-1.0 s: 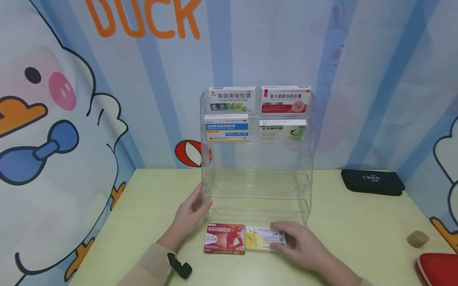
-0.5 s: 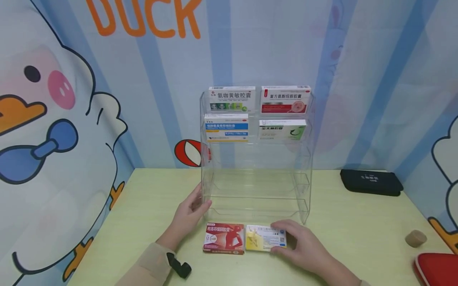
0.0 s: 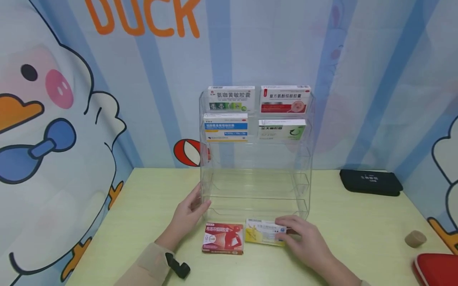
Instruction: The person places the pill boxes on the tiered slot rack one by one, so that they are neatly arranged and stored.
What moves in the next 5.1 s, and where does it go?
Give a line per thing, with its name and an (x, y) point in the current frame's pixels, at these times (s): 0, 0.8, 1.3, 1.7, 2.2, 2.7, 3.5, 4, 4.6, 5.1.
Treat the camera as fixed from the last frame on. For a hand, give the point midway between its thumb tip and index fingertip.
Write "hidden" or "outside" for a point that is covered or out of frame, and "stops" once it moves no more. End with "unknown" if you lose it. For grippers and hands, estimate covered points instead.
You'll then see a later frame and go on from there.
yellow and white pill box: (266, 232) (262, 191) (251, 157) (243, 152) (233, 155) (227, 157) stops
right hand: (271, 223) (271, 189) (261, 157) (252, 151) (241, 153) (236, 156) (237, 155) (237, 169) (231, 201) (230, 216)

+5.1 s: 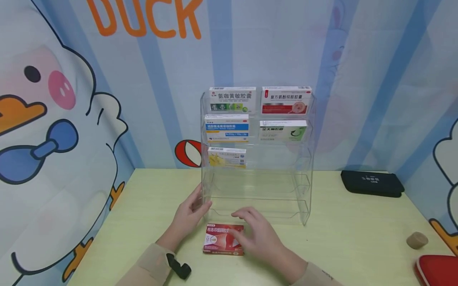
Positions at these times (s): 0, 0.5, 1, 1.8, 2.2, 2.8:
red pill box: (224, 239) (224, 239) (224, 239) (244, 234) (258, 209) (277, 149)
right hand: (231, 217) (232, 225) (232, 228) (248, 220) (265, 199) (286, 148)

